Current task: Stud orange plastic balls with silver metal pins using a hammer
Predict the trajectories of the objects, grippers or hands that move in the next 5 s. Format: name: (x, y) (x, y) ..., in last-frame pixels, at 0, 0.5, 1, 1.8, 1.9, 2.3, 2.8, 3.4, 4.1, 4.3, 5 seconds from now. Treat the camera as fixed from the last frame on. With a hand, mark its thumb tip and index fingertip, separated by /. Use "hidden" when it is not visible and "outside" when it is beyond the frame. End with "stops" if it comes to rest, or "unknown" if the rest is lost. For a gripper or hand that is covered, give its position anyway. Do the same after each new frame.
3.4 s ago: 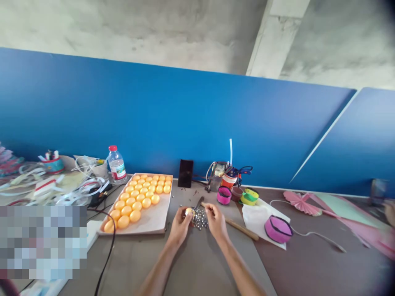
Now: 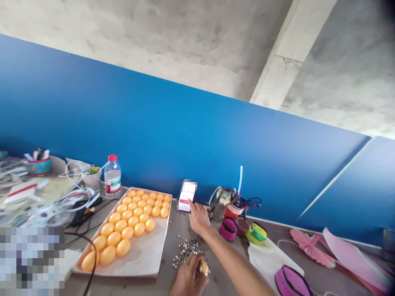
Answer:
orange ball studded with silver pins: (204, 268) (204, 267) (202, 265) (203, 260) (202, 260) (201, 255) (207, 260) (206, 259) (204, 261) (205, 263) (202, 256)
left hand: (200, 277)/(205, 266) (200, 278)/(206, 263) (204, 273)/(206, 260) (206, 265)/(204, 255) (205, 262)/(203, 255) (200, 256)/(200, 251) (207, 261)/(210, 260) (207, 263)/(208, 258) (209, 269)/(205, 258) (210, 271)/(205, 258) (203, 261)/(202, 252)
right hand: (193, 215)/(189, 200) (203, 228)/(201, 212) (210, 267)/(204, 260) (213, 263)/(208, 268) (214, 263)/(209, 268) (216, 261)/(210, 262) (212, 267)/(211, 267) (211, 266)/(208, 269) (211, 268)/(210, 272) (210, 267)/(211, 272) (209, 267)/(204, 267)

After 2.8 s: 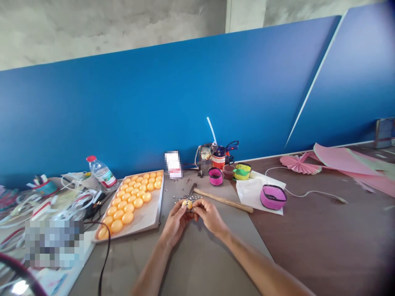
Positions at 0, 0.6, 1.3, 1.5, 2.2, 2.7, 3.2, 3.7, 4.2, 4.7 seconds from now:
left hand: (186, 205)/(191, 204) (188, 207)/(191, 204) (191, 210)/(191, 205) (193, 211)/(191, 204) (186, 207)/(187, 202) (187, 207)/(188, 202) (188, 207)/(189, 202) (191, 209)/(191, 202) stops
right hand: (194, 208)/(194, 209) (193, 208)/(193, 210) (195, 209)/(196, 212) (195, 209)/(197, 212) (200, 210)/(197, 211) (201, 207)/(197, 209) (201, 205)/(202, 206) (196, 208)/(195, 210) stops

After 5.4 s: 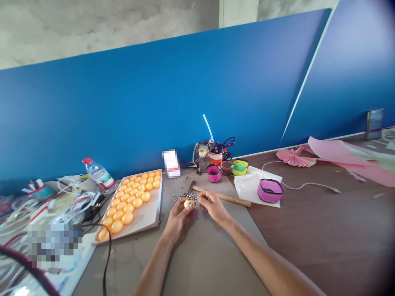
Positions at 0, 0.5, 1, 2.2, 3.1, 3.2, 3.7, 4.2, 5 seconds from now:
right hand: (199, 199)/(199, 202) (202, 206)/(200, 208) (197, 204)/(197, 204) (195, 207)/(195, 209) (201, 199)/(200, 199) (203, 200)/(200, 198) (202, 206)/(199, 208) (205, 205)/(203, 209) (196, 203)/(195, 204)

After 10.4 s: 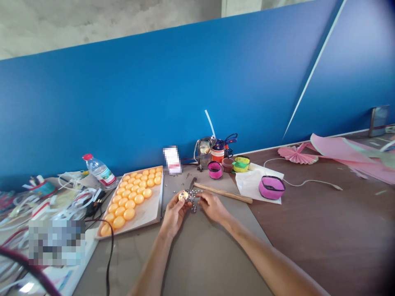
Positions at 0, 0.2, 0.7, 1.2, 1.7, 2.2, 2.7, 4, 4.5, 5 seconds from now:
orange ball studded with silver pins: (183, 196) (183, 196) (183, 196) (185, 197) (188, 198) (190, 200) (191, 202) (189, 198) stops
left hand: (185, 199)/(186, 192) (183, 199)/(184, 192) (185, 199)/(185, 192) (186, 200)/(187, 193) (188, 201)/(190, 194) (191, 203)/(192, 194) (193, 205)/(194, 196) (187, 201)/(190, 194) stops
right hand: (199, 202)/(194, 199) (195, 211)/(189, 207) (202, 198)/(196, 198) (202, 194)/(199, 195) (198, 200)/(198, 197) (197, 201)/(196, 203) (197, 204)/(196, 205) (199, 205)/(194, 204) (204, 203)/(200, 204) (199, 201)/(198, 204)

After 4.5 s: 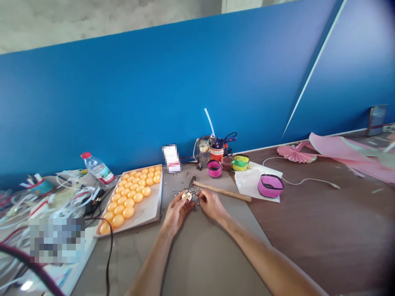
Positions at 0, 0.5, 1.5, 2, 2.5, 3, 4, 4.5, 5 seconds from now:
right hand: (203, 201)/(199, 202) (198, 199)/(197, 203) (195, 199)/(195, 201) (195, 199)/(197, 202) (196, 200)/(197, 202) (198, 196)/(199, 197) (198, 201)/(195, 202) (201, 196)/(199, 197) (196, 197)/(196, 195)

